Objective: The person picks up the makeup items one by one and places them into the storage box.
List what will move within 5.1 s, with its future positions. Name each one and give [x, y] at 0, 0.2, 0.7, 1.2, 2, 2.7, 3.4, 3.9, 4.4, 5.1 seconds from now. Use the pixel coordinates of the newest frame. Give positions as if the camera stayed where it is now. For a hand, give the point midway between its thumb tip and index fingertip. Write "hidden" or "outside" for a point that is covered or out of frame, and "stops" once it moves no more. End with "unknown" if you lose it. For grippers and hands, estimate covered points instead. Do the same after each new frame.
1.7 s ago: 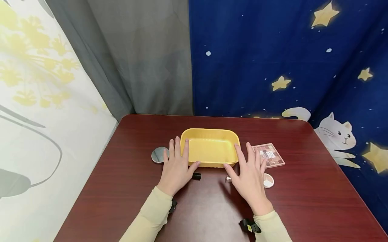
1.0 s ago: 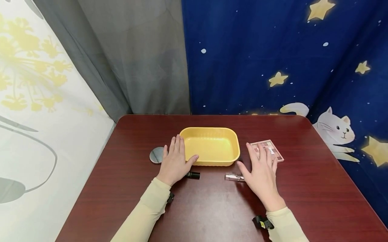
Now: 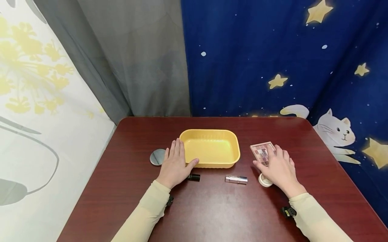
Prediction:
pink eyeshadow palette: [266, 154] [265, 153] [265, 153] [265, 153] [264, 150] [249, 135] [226, 137] [214, 142] [208, 148] [203, 150]
right hand: [258, 154] [258, 156] [259, 158] [260, 157] [261, 150] [246, 137] [223, 141] [211, 146] [205, 152] [200, 153]

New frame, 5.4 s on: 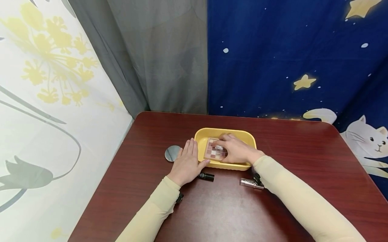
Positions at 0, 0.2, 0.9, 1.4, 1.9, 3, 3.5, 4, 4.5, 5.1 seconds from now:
right hand: [213, 153] [212, 153] [209, 152] [208, 152] [208, 152] [222, 149] [234, 161] [243, 174] [248, 182] [249, 188]

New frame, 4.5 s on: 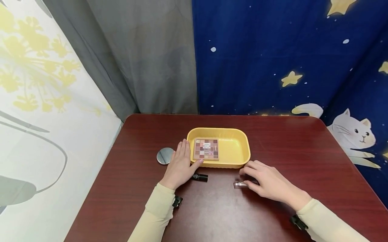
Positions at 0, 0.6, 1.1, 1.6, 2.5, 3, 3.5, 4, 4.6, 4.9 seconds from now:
clear and silver lipstick tube: [244, 184] [245, 185] [245, 185] [245, 185] [244, 182] [240, 173] [235, 159] [232, 153] [223, 154] [219, 155]
right hand: [240, 179] [241, 186] [242, 188] [243, 187] [241, 184] [237, 175] [232, 160] [228, 154] [221, 154] [218, 156]

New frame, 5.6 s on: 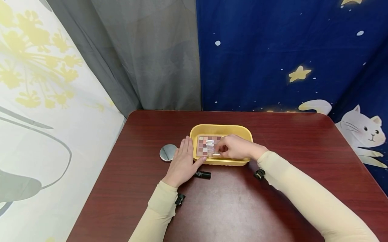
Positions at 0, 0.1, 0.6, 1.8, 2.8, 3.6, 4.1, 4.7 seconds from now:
right hand: [215, 155] [215, 155] [210, 157] [206, 158] [206, 157] [206, 155] [209, 154] [219, 155]

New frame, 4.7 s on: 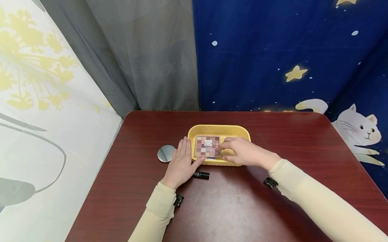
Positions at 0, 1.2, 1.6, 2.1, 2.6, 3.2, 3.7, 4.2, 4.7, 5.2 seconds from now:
small round white concealer pot: hidden [278, 181] [278, 181] [278, 181] [279, 181] [279, 181] [278, 176] [274, 166] [263, 155] [251, 143]
right hand: [217, 156] [251, 163] [259, 175] [264, 181] [269, 183] [270, 183] [270, 178] [266, 167] [255, 156] [242, 146]

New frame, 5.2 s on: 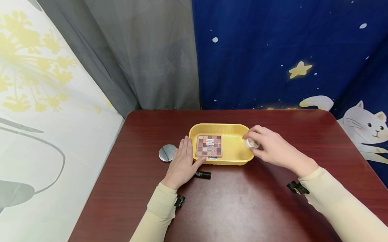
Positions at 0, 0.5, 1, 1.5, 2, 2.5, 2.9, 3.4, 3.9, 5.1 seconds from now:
small round white concealer pot: [253, 143] [242, 141] [238, 145] [238, 147] stops
right hand: [244, 145] [234, 144] [232, 147] [234, 149] [234, 150] [232, 150] [232, 145] [235, 143] [239, 142] [242, 145]

